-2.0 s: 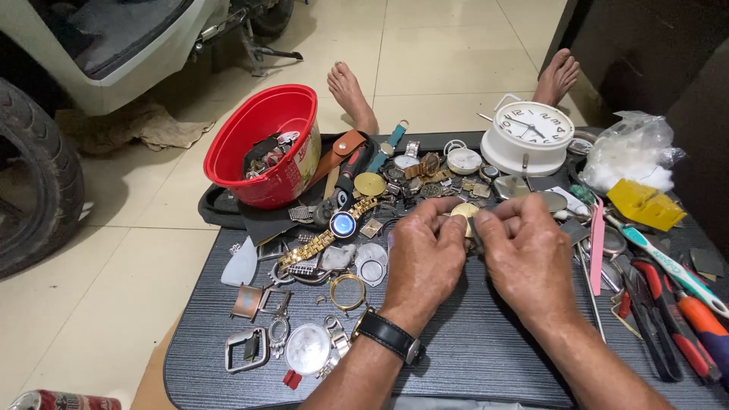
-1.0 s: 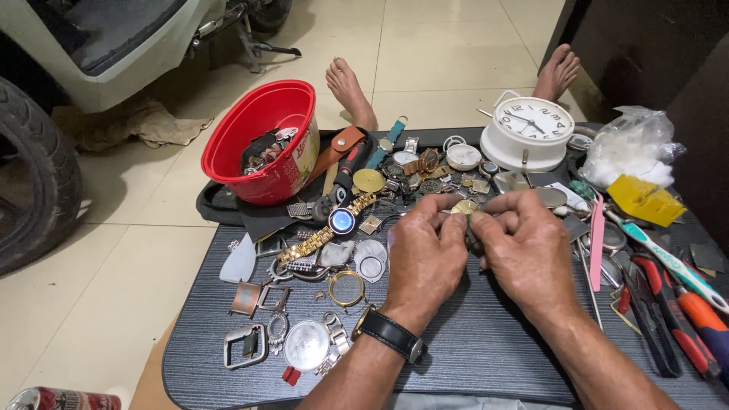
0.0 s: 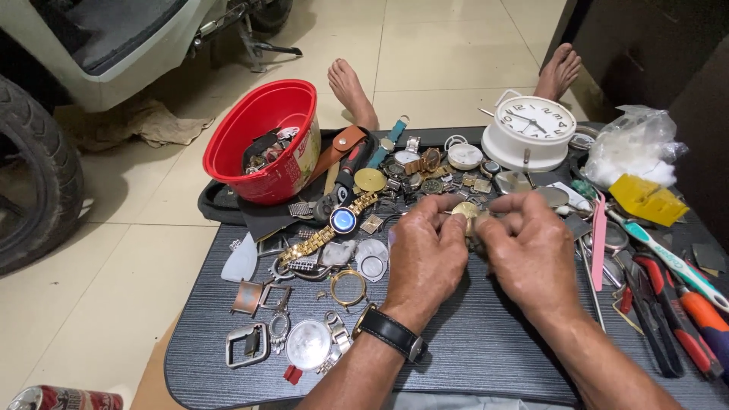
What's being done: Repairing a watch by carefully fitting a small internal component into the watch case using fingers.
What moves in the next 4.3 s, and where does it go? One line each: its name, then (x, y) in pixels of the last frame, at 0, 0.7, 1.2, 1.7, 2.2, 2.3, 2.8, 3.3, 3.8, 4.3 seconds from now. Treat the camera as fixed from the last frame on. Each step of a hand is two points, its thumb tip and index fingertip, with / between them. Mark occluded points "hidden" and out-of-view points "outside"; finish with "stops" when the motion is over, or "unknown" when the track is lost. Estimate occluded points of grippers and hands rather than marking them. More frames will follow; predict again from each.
round gold watch dial: (466, 214) (464, 223) (465, 227) (462, 225) (466, 230) (463, 227) (465, 227) (464, 237) (466, 231) (463, 228)
left hand: (454, 222)/(459, 202) (446, 219)/(461, 202) (443, 220)/(462, 205) (440, 215)/(441, 192) (445, 218)/(445, 196) (439, 215)/(440, 194) (439, 214)/(438, 192) (442, 218)/(446, 199) (445, 221)/(446, 191) (438, 223)/(435, 188)

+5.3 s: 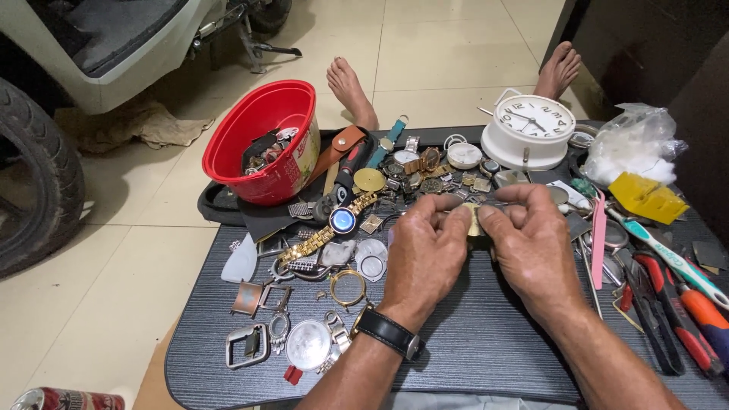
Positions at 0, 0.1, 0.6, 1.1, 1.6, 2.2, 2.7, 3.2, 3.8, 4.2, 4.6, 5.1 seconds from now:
round gold watch dial: (473, 220) (471, 221) (475, 227) (467, 224) (466, 218) (470, 218) (477, 226) (478, 227) (474, 235) (469, 232) (462, 220) (467, 221)
left hand: (454, 218)/(454, 202) (461, 219)/(459, 206) (460, 220)/(460, 210) (455, 217)/(451, 205) (456, 218)/(456, 204) (454, 217)/(451, 191) (463, 229)/(472, 211) (464, 229)/(473, 212) (454, 226)/(453, 197) (451, 224)/(445, 195) (448, 218)/(444, 190) (453, 219)/(456, 203)

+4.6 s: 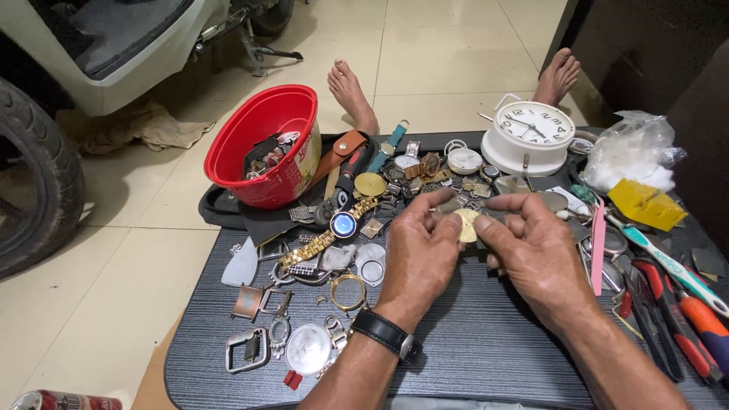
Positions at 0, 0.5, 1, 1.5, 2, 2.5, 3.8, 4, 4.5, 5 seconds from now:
round gold watch dial: (467, 224) (473, 225) (486, 237) (480, 230) (471, 220) (471, 217) (483, 230) (486, 233) (475, 228) (477, 238)
left hand: (453, 222)/(450, 194) (459, 223)/(462, 207) (474, 233)/(472, 221) (464, 227)/(471, 213) (460, 221)/(460, 208) (457, 220)/(459, 210) (467, 229)/(479, 219) (469, 231)/(481, 219) (452, 220)/(467, 205) (460, 219)/(453, 201)
right hand: (484, 221)/(495, 205) (488, 220)/(501, 205) (498, 210)/(507, 203) (498, 216)/(510, 202) (490, 220)/(500, 201) (492, 219)/(498, 209) (497, 219)/(511, 197) (500, 212)/(512, 201) (494, 222)/(506, 200) (489, 229)/(498, 202)

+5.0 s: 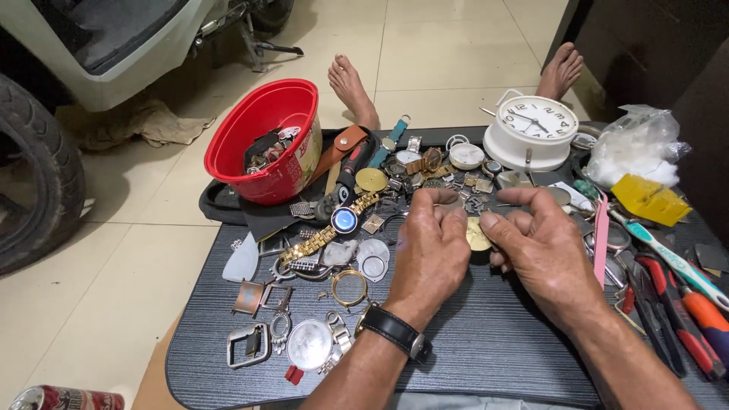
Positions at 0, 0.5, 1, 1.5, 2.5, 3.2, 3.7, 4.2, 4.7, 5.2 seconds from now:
round gold watch dial: (476, 233) (477, 235) (480, 234) (476, 237) (472, 224) (461, 208) (460, 207) (467, 217) (469, 215) (473, 221)
small dark gray sandpaper piece: hidden hidden hidden hidden (492, 214) (484, 214) (481, 210) (478, 205) (467, 223) (482, 212)
left hand: (459, 215)/(452, 196) (460, 221)/(453, 195) (464, 221)/(460, 195) (460, 214)/(455, 194) (500, 242)/(469, 203) (459, 216)/(476, 221) (459, 217)/(462, 206) (458, 216)/(465, 200) (453, 215)/(467, 200) (466, 220)/(475, 210)
right hand: (488, 225)/(498, 197) (486, 222)/(486, 215) (492, 216)/(496, 202) (486, 227)/(490, 203) (504, 216)/(503, 196) (486, 225)/(486, 207) (474, 227)/(490, 200) (486, 222)/(491, 205) (472, 224)/(487, 217) (483, 222)/(488, 209)

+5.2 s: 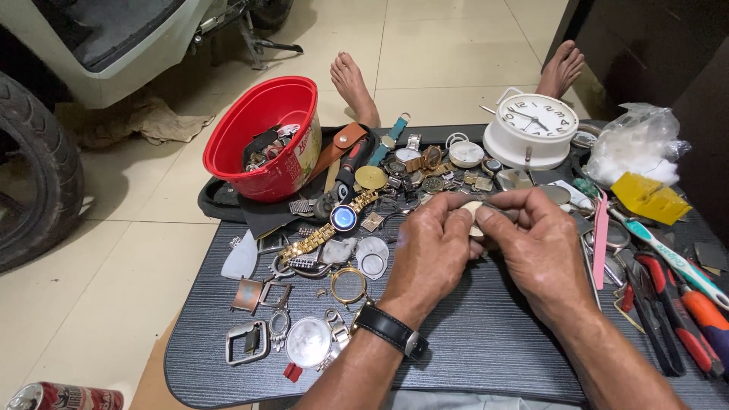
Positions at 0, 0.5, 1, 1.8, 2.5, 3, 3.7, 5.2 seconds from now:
round gold watch dial: (473, 218) (476, 225) (477, 232) (469, 226) (485, 216) (479, 221) (483, 233) (473, 227)
small dark gray sandpaper piece: (482, 208) (481, 224) hidden hidden hidden hidden hidden (477, 226)
left hand: (466, 216)/(475, 206) (461, 224)/(465, 194) (456, 218)/(457, 189) (469, 244)/(448, 185) (476, 236)/(467, 197) (458, 232)/(457, 192) (457, 227)/(458, 186) (449, 216)/(444, 185)
right hand: (483, 219)/(488, 206) (485, 215)/(500, 192) (473, 216)/(492, 192) (477, 216)/(499, 192) (506, 203)/(521, 186) (489, 204)/(492, 197) (489, 207)/(501, 192) (484, 217)/(496, 194)

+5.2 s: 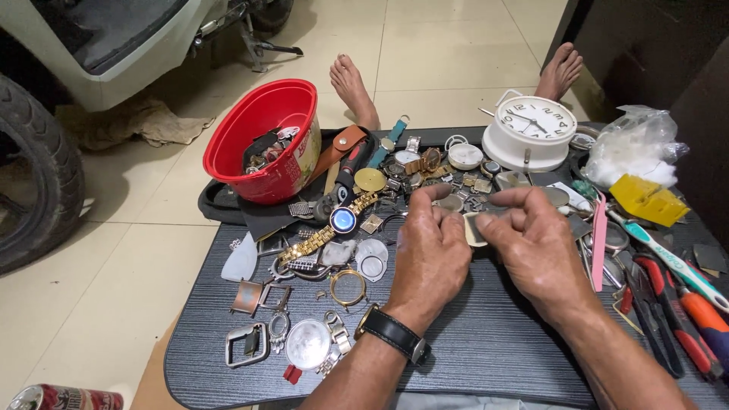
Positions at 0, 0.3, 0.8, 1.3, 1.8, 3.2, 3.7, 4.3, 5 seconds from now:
round gold watch dial: (474, 229) (473, 224) (476, 219) (479, 234) (484, 216) (473, 214) (469, 220) (471, 223) (472, 234)
small dark gray sandpaper piece: (477, 228) (473, 238) (472, 226) (475, 224) (484, 211) (475, 214) (479, 226) (479, 224) (473, 231)
left hand: (449, 219)/(444, 188) (448, 217)/(443, 189) (449, 224)/(443, 184) (473, 247)/(459, 184) (470, 231)/(477, 214) (464, 232)/(445, 190) (450, 221)/(439, 188) (456, 223)/(450, 189) (452, 233)/(455, 191)
right hand: (485, 220)/(497, 197) (475, 233)/(492, 199) (474, 222)/(487, 210) (482, 214)/(497, 198) (487, 219)/(495, 207) (481, 221)/(503, 212) (486, 216)/(496, 207) (483, 211)/(497, 210) (479, 214)/(493, 207)

